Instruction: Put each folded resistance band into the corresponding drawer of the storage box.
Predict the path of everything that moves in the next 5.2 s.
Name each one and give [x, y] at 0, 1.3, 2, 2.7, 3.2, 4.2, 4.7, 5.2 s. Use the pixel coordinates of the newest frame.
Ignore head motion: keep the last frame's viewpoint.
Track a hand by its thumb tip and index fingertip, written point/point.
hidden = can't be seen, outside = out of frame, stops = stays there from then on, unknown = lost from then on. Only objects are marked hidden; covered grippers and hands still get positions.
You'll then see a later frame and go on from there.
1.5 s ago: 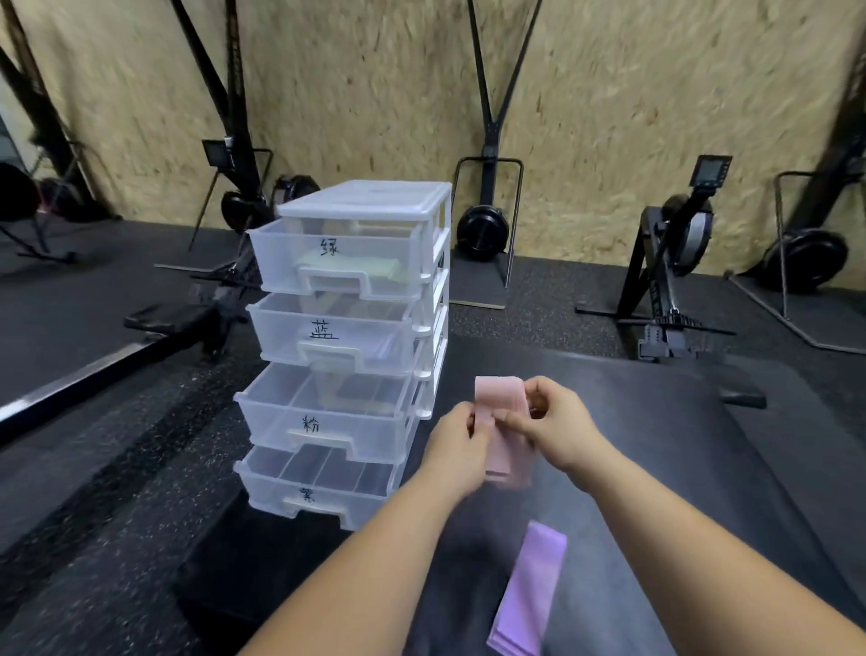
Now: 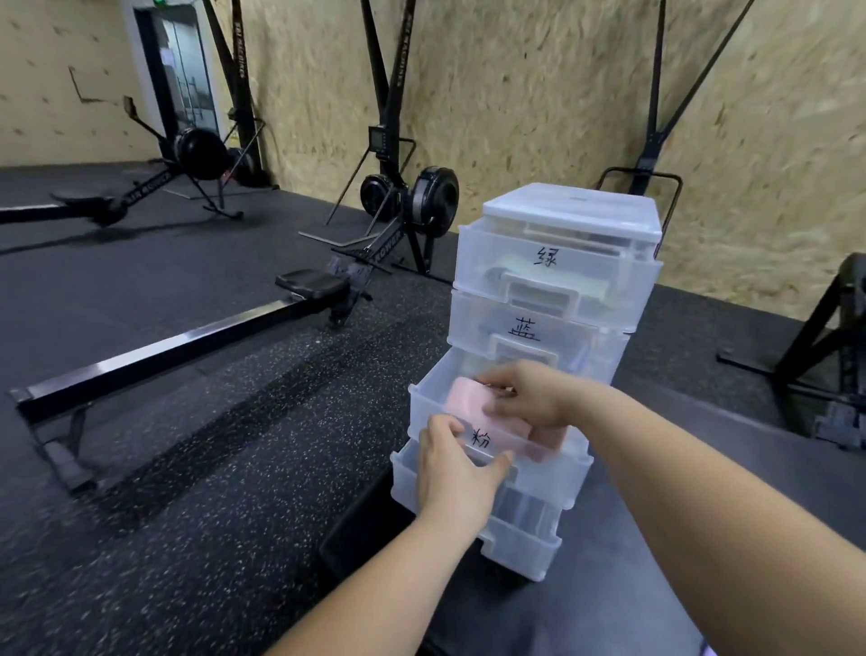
pink resistance band: [492, 418] [517, 407] stops
purple resistance band: outside outside outside outside [552, 525] [478, 473] [495, 477] [495, 477]
clear drawer labeled 粉 (pink): [497, 434] [510, 404] stops
clear drawer labeled 紫 (purple): [495, 518] [495, 518] [495, 518] [495, 518] [495, 518] [479, 487] [484, 487] [482, 479]
left hand: [511, 451]/[465, 432] [665, 551]/[617, 502] outside [699, 648]/[685, 635] [513, 551]/[494, 547] [496, 522]/[444, 502] [490, 502]/[441, 459] [512, 341]/[470, 295]
right hand: [496, 411]/[473, 393] [740, 575]/[713, 549] outside outside/[707, 631] [557, 499]/[550, 506] [501, 470]/[496, 469] [553, 493]/[549, 460] [624, 333]/[657, 295]

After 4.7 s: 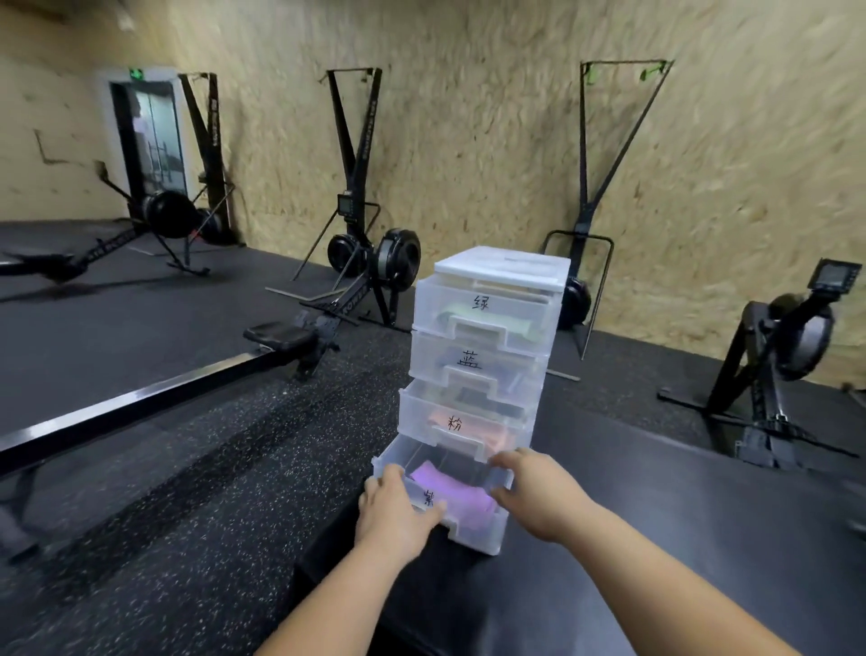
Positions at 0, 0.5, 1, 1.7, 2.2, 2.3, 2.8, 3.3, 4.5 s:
clear drawer labeled 蓝 (blue): [474, 368] [474, 368] [474, 368] [474, 368] [474, 368] [474, 364] [480, 351] stops
clear drawer labeled 粉 (pink): [461, 423] [461, 423] [461, 423] [461, 423] [461, 423] [461, 423] [461, 423] [466, 408] [471, 390]
clear drawer labeled 紫 (purple): [441, 496] [440, 492] [440, 492] [440, 492] [440, 492] [440, 492] [440, 492] [440, 492] [455, 457]
left hand: [444, 501]/[404, 471] [455, 367]/[423, 335] [454, 306]/[437, 254] [452, 307]/[451, 263] [448, 315]/[450, 268] [449, 315]/[450, 268] [451, 319]/[449, 267] [452, 320]/[448, 266] [438, 317]/[450, 270]
right hand: [491, 485]/[489, 462] [533, 358]/[556, 331] [531, 324]/[555, 302] [492, 353]/[512, 322] [491, 388]/[496, 368] [494, 403]/[500, 380] [492, 391]/[503, 361] [488, 443]/[487, 424] [480, 507]/[468, 474]

